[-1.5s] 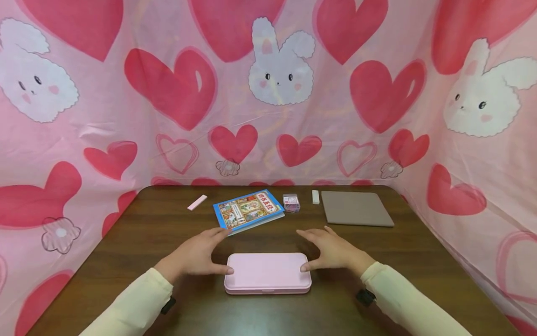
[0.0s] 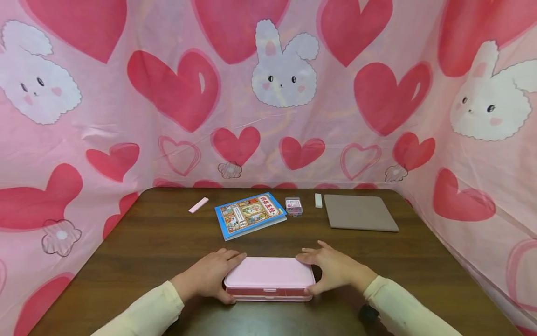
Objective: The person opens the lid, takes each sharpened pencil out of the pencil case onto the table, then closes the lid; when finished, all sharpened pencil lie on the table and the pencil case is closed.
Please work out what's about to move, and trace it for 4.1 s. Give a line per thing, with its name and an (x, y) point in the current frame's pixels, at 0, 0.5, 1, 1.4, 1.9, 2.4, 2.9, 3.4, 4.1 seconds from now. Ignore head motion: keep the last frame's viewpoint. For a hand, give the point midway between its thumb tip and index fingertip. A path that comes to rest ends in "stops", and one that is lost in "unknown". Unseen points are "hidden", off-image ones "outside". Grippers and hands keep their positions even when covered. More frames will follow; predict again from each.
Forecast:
pink pencil case: (269, 278) (269, 277) (270, 276) (269, 270) (270, 262) stops
left hand: (240, 281) (237, 279) (237, 279) (236, 276) (233, 271) (236, 273) stops
right hand: (300, 278) (302, 271) (302, 265) (300, 247) (297, 227) (294, 223) (306, 237) (304, 279) (305, 280)

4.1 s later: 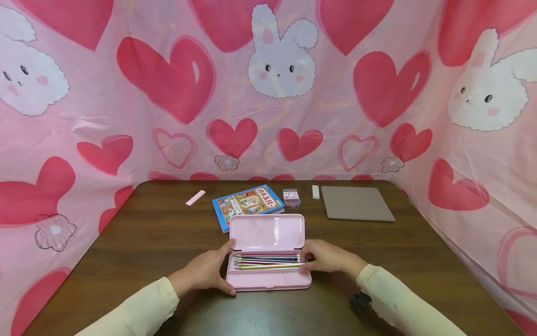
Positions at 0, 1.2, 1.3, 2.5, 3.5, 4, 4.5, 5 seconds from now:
pale yellow pencil: (269, 267) (303, 249) (310, 246) (338, 246) (343, 246) stops
right hand: (303, 271) (331, 246) (338, 245) (364, 247) (341, 249) (316, 256) (303, 265) (299, 267)

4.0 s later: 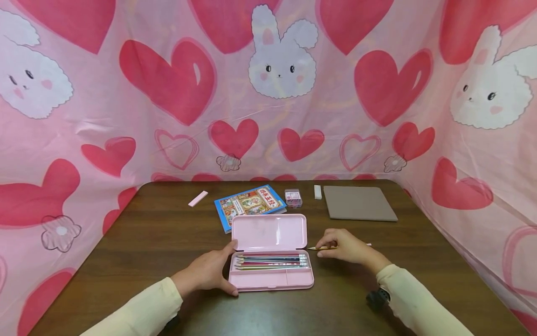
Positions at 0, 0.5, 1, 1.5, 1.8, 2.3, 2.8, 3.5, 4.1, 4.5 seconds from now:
red pencil with silver stripe: (272, 264) (272, 264) (272, 265) (272, 265) (273, 264) (277, 261) (291, 254) (321, 251) (340, 252) (341, 253)
right hand: (318, 256) (305, 265) (301, 267) (301, 266) (301, 265) (303, 259) (319, 253) (351, 251) (371, 255) (371, 257)

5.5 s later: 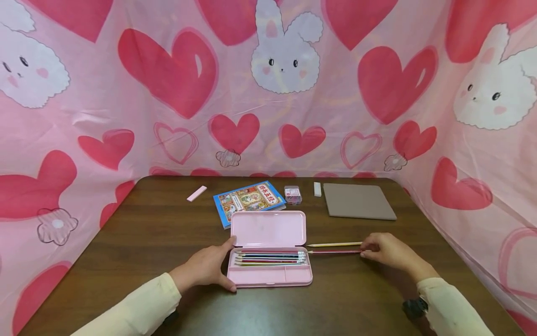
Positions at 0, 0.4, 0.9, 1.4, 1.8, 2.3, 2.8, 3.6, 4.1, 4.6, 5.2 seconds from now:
dark blue pencil: (270, 257) (270, 257) (270, 257) (270, 257) (270, 257) (270, 257) (269, 257) (270, 256) (278, 253) (294, 250) (318, 252)
right hand: (363, 256) (347, 255) (323, 254) (303, 258) (301, 262) (301, 263) (300, 264) (301, 258) (310, 252) (325, 252) (347, 255)

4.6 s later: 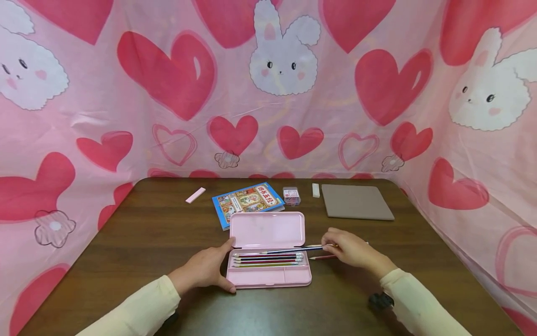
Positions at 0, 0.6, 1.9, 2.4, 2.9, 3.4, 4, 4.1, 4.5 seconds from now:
dark blue pencil: (294, 250) (318, 251) (343, 265) (342, 260) (332, 263) stops
right hand: (324, 252) (346, 255) (373, 267) (372, 264) (352, 257) (327, 256) (302, 259) (301, 260) (300, 264)

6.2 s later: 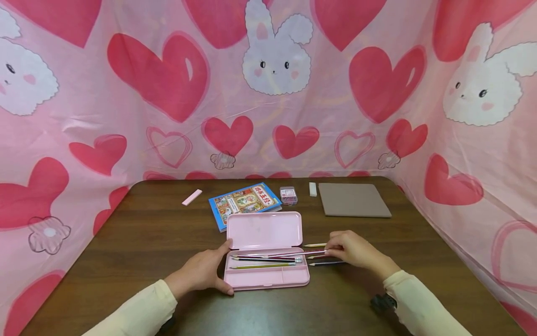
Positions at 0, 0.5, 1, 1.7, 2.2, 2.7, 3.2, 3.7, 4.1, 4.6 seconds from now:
pink striped pencil: (295, 254) (321, 256) (338, 263) (343, 271) (343, 272) (335, 274) stops
right hand: (327, 257) (352, 262) (369, 269) (375, 274) (370, 272) (343, 262) (320, 259) (296, 259) (293, 263) (292, 263)

